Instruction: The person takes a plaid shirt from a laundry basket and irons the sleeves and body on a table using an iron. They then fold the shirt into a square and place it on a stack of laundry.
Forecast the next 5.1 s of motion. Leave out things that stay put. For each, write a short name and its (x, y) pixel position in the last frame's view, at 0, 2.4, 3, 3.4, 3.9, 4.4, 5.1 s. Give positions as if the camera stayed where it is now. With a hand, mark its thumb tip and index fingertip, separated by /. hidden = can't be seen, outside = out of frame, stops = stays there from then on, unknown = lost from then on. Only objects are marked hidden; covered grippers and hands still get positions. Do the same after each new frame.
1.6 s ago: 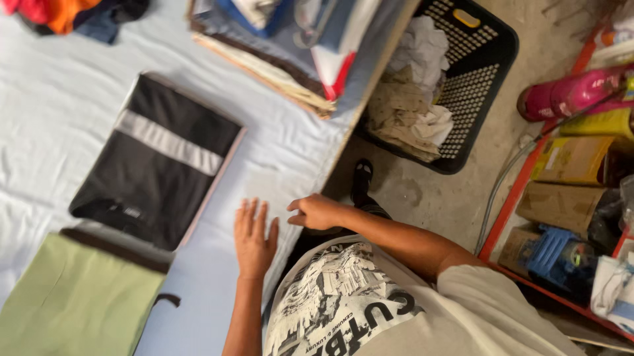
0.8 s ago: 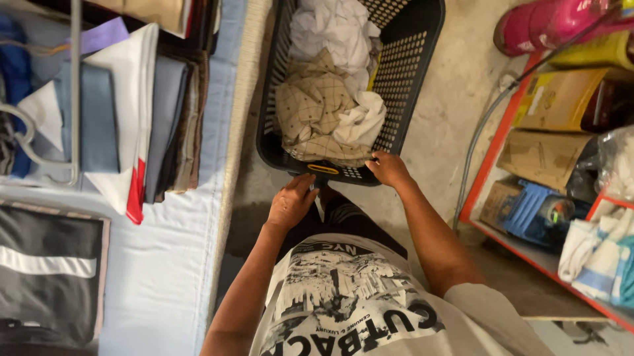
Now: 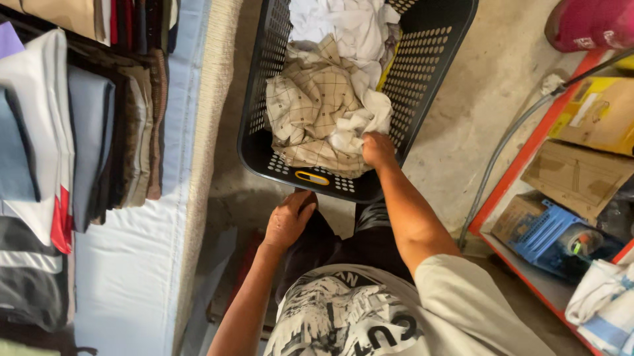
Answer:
beige plaid shirt: (309, 111) (411, 65) (308, 158) (298, 244) (296, 351) outside outside
small off-white cloth: (362, 121) (316, 137) hidden hidden hidden hidden hidden
left hand: (312, 206)/(307, 190) (365, 172)/(345, 130) (291, 184)/(294, 176) (299, 305)/(288, 298) outside outside outside
right hand: (365, 142)/(362, 135) (606, 70)/outside (315, 255)/(300, 237) (342, 197)/(320, 174) (270, 322)/(265, 314) outside outside

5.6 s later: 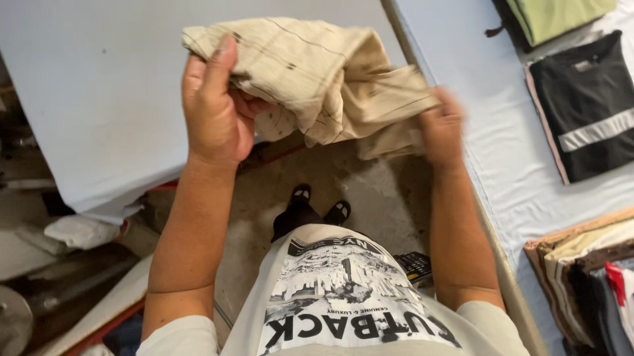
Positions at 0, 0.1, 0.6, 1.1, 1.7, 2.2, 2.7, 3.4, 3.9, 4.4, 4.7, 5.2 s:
beige plaid shirt: (312, 84) (323, 84) (237, 77) (161, 44) (164, 53) (197, 64) (202, 61) (142, 56) (146, 41) (162, 44) (166, 33) (164, 14)
left hand: (230, 39)/(244, 36) (202, 49)/(223, 37) (56, 66)/(96, 64) (120, 73)/(95, 71) (159, 116)/(147, 108) (175, 124)/(169, 136) (138, 58)/(128, 62) (144, 67)/(134, 58) (229, 77)/(222, 65) (180, 13)/outside (185, 4)/(178, 2) outside
right hand: (409, 112)/(406, 103) (421, 107)/(423, 83) (346, 29)/(337, 17) (239, 42)/(247, 43) (268, 53)/(276, 24) (327, 36)/(336, 36) (323, 53)/(338, 40) (318, 53)/(333, 38) (364, 25)/(363, 8) (362, 15)/(376, 15) outside/(390, 4) outside

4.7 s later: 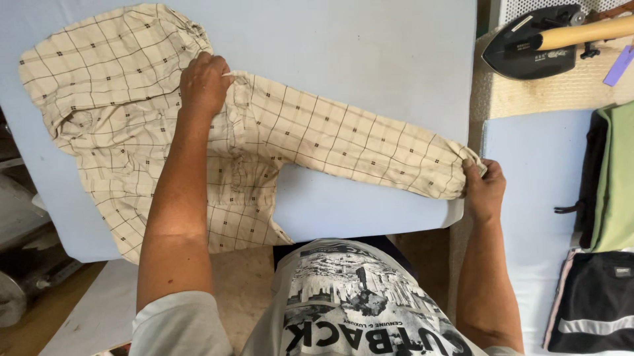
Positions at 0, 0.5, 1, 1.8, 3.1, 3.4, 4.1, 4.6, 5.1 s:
beige plaid shirt: (203, 133) (207, 133) (216, 130) (177, 149) (177, 152) (162, 169) (162, 165) (176, 162) (186, 151)
black iron with wooden handle: (533, 44) (533, 44) (533, 44) (428, 112) (261, 76) (215, 71) (249, 80) (308, 113) (449, 153)
left hand: (232, 78)/(223, 73) (253, 67)/(244, 49) (413, 175)/(419, 134) (298, 99)/(287, 67) (187, 67)/(177, 66) (168, 83)/(165, 75) (177, 117)/(173, 104) (210, 112)/(203, 95) (308, 154)/(295, 119)
right hand: (467, 161)/(471, 164) (463, 154)/(488, 142) (534, 92)/(569, 58) (434, 114)/(441, 86) (236, 74)/(251, 57) (179, 59)/(197, 46) (219, 68)/(234, 54) (297, 102)/(301, 94) (455, 140)/(469, 130)

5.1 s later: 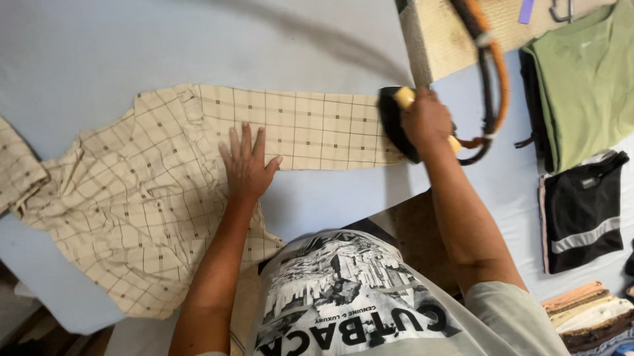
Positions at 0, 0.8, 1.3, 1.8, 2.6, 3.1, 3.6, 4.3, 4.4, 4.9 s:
beige plaid shirt: (163, 188) (161, 199) (173, 190) (192, 181) (142, 212) (124, 221) (148, 206) (164, 186) (164, 186) (166, 176)
black iron with wooden handle: (408, 121) (298, 166) (379, 139) (435, 121) (156, 159) (147, 159) (185, 139) (366, 122) (399, 110) (404, 133)
left hand: (281, 158)/(260, 129) (250, 192)/(228, 169) (282, 187)/(264, 159) (313, 176)/(299, 147) (167, 200)/(129, 188) (168, 204)/(127, 192) (171, 199)/(127, 189) (239, 176)/(211, 154) stops
right hand: (410, 107)/(419, 95) (285, 160)/(297, 140) (367, 125)/(368, 115) (420, 111)/(433, 102) (171, 130)/(171, 111) (166, 132)/(171, 112) (197, 113)/(205, 96) (364, 111)/(370, 97) (397, 95)/(411, 86) (390, 147)/(395, 136)

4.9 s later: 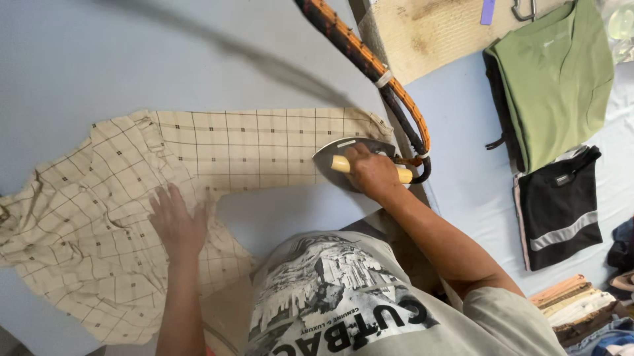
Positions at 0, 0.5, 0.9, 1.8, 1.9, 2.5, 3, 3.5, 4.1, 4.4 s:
beige plaid shirt: (124, 218) (131, 215) (125, 226) (80, 271) (98, 265) (138, 276) (22, 275) (39, 226) (94, 201) (105, 201)
black iron with wooden handle: (355, 164) (393, 78) (424, 44) (411, 31) stops
left hand: (203, 206)/(170, 187) (203, 205)/(165, 190) (209, 208)/(172, 193) (182, 216)/(161, 209) (196, 222)/(184, 210) (245, 306)/(238, 297) outside outside (183, 265)/(176, 268) (212, 248)/(206, 251)
right hand: (349, 172)/(353, 161) (386, 63)/(406, 61) (415, 33)/outside (237, 272)/(239, 265) (215, 279)/(222, 271) (152, 193)/(161, 164) (104, 76)/(95, 39) (241, 180)/(242, 155) (299, 133)/(308, 131) (278, 115)/(291, 112)

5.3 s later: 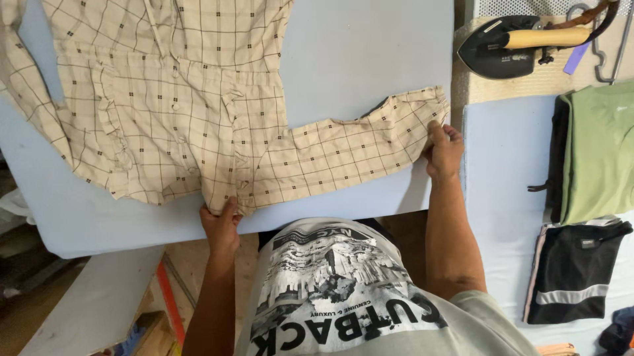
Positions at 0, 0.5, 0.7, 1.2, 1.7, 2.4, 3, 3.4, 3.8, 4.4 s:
beige plaid shirt: (178, 104) (183, 106) (184, 102) (190, 99) (198, 98) (202, 101) (209, 133) (195, 150) (198, 151) (183, 118)
black iron with wooden handle: (503, 47) (503, 47) (503, 47) (503, 47) (503, 47) (503, 47) (413, 123) (295, 181) (265, 197) (371, 152)
left hand: (232, 200)/(217, 197) (219, 198)/(199, 194) (223, 201)/(199, 196) (249, 200)/(215, 210) (350, 167)/(354, 150) (384, 170)/(377, 134) (288, 187)/(268, 164) (205, 208)/(188, 205) (208, 206)/(198, 202) (200, 207)/(186, 201)
right hand: (433, 122)/(438, 126) (441, 146)/(450, 146) (445, 143)/(450, 147) (372, 150)/(383, 120) (391, 157)/(398, 129) (517, 52)/(528, 35) (412, 129)/(422, 112) (280, 190)/(291, 174) (243, 214)/(250, 195) (369, 147)/(375, 139)

